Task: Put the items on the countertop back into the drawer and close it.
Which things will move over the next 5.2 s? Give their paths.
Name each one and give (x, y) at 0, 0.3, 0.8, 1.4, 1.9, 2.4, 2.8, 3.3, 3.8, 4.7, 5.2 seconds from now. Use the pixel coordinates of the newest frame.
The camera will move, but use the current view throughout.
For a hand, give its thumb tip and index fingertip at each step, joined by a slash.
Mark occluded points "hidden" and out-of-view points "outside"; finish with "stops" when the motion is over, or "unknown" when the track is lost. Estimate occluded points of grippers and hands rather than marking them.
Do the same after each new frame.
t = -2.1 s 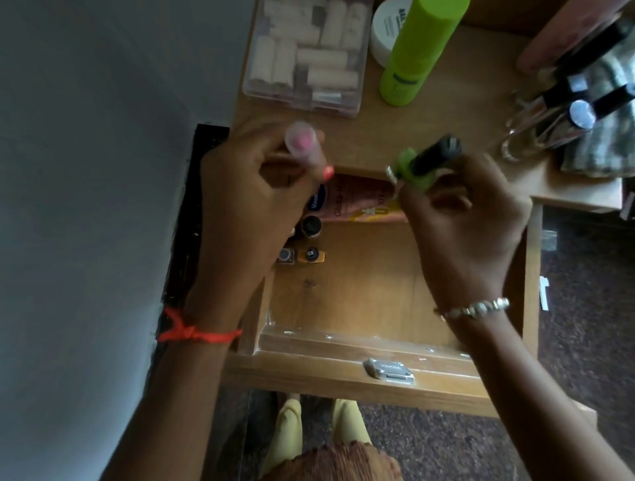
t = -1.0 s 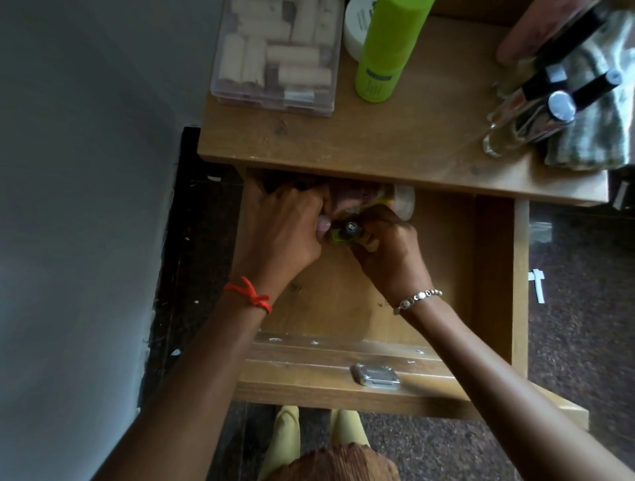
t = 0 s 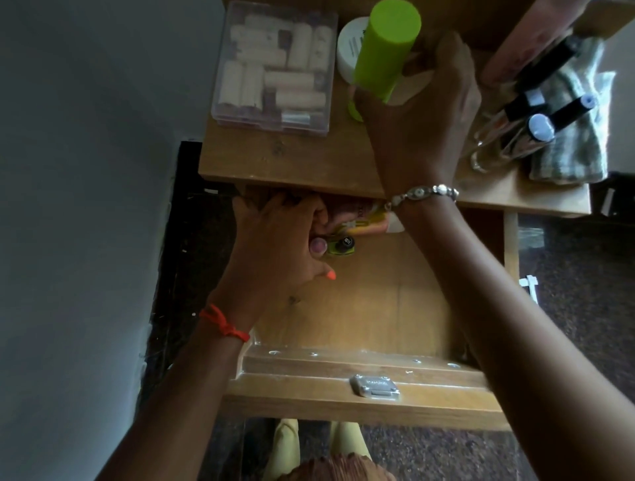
tall lime green bottle: (383, 57) (406, 92) (300, 324) (270, 312) stops
round white nail polish remover jar: (350, 48) (350, 48) (350, 48) (350, 48) (350, 48) (397, 51) (404, 271) (326, 325) (333, 317) stops
glass perfume bottle with round shiny cap: (516, 143) (516, 143) (516, 143) (516, 143) (516, 143) (516, 143) (516, 143) (516, 143) (516, 143) (505, 138) (399, 251)
slim bottle with round black cap: (563, 118) (563, 118) (563, 118) (563, 118) (563, 118) (563, 118) (563, 118) (563, 118) (563, 118) (561, 135) (511, 199)
left hand: (337, 281)/(319, 220) (338, 278)/(315, 225) (274, 295)/(269, 280) (266, 286)/(264, 269) (380, 49)/outside (381, 75)/(386, 12) (381, 264)/(404, 177) (316, 324)/(345, 303) (383, 281)/(399, 259) (536, 150)/(518, 135) (418, 275)/(435, 235)
right hand: (362, 97)/(393, 84) (375, 113)/(421, 84) (298, 343)/(297, 297) (298, 329)/(290, 302) (375, 41)/(386, 48) (378, 64)/(393, 83) (406, 259)/(395, 241) (329, 306)/(332, 291) (415, 256)/(418, 250) (547, 129)/(555, 122) (500, 187)/(516, 170)

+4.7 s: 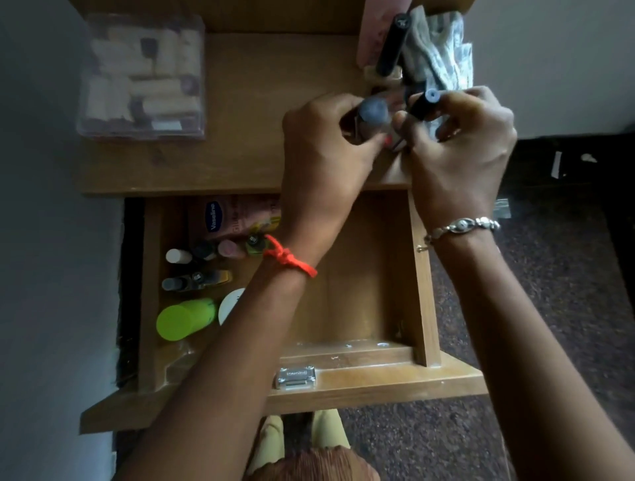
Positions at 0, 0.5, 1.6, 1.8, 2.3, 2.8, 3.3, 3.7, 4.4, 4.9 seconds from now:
glass perfume bottle with round shiny cap: (367, 119) (289, 241) hidden hidden hidden (278, 270) stops
slim bottle with round black cap: (419, 109) (373, 177) (300, 265) stops
square glass bottle with tall black cap: (388, 57) (388, 57) (388, 57) (388, 57) (388, 57) (380, 65) (301, 209) (299, 221) (291, 238) (290, 238)
peach lip gloss with square black cap: (399, 94) (399, 94) (399, 94) (399, 94) (399, 94) (401, 110) (330, 227) (317, 241) (317, 248) (316, 246)
left hand: (394, 127)/(378, 115) (310, 263)/(316, 221) (263, 293)/(279, 274) (270, 302)/(281, 268) (362, 87)/(351, 48) (379, 86)/(388, 60) (303, 231)/(304, 210) (298, 226)/(294, 218) (278, 239)/(289, 229) (299, 244)/(298, 209)
right hand: (404, 105)/(414, 98) (361, 167)/(374, 149) (300, 272)/(299, 266) (304, 273)/(297, 249) (398, 91)/(431, 39) (418, 103)/(413, 66) (324, 234)/(324, 202) (326, 249)/(316, 234) (326, 254)/(316, 239) (333, 254)/(320, 233)

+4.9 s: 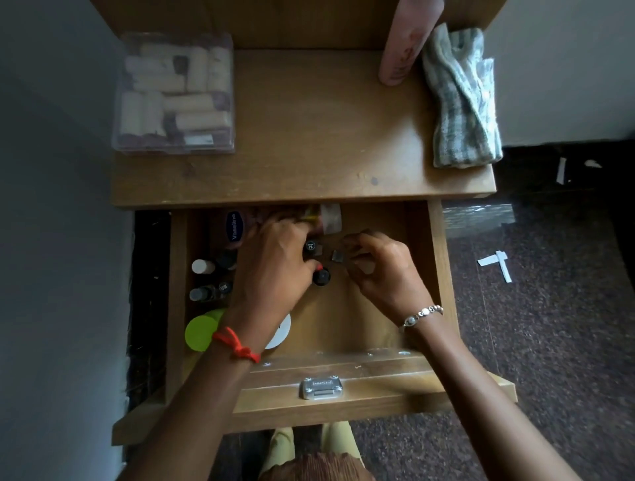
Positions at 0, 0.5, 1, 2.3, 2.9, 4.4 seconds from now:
pink bottle with translucent cap: (408, 40) (408, 40) (399, 38) (335, 322) (324, 356) (324, 356)
clear plastic box of cream rolls: (176, 93) (176, 93) (176, 93) (176, 93) (176, 93) (405, 282)
left hand: (322, 254)/(320, 219) (386, 73)/(376, 12) (412, 47)/outside (304, 331)/(315, 330) (262, 223)/(268, 226) (393, 332)/(378, 287)
right hand: (353, 264)/(340, 243) (405, 70)/(424, 53) (393, 60)/(418, 58) (353, 317)/(351, 289) (282, 242)/(299, 258) (439, 306)/(444, 281)

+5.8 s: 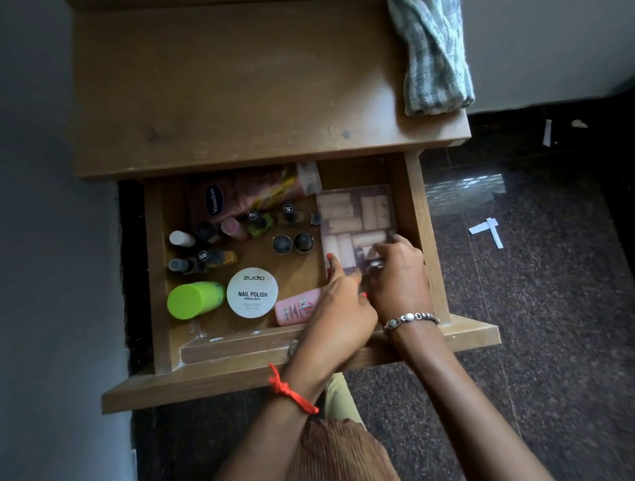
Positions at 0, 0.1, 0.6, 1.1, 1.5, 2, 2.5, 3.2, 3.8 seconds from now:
wooden drawer: (295, 266) (295, 266) (295, 266) (295, 266) (289, 260) (282, 206) (286, 183) (285, 175) (273, 177)
left hand: (361, 285)/(369, 257) (360, 285)/(366, 257) (326, 278)/(338, 255) (313, 429)/(322, 418) (282, 376)/(287, 358) (278, 281)/(279, 270) (267, 213)/(253, 208) (260, 191)/(255, 183) (156, 251)/(167, 251)
right hand: (378, 265)/(374, 252) (376, 267)/(372, 259) (358, 261)/(360, 241) (321, 402)/(312, 391) (319, 372)/(317, 352) (306, 275)/(308, 264) (292, 202)/(299, 192) (298, 181)/(297, 172) (194, 255)/(197, 265)

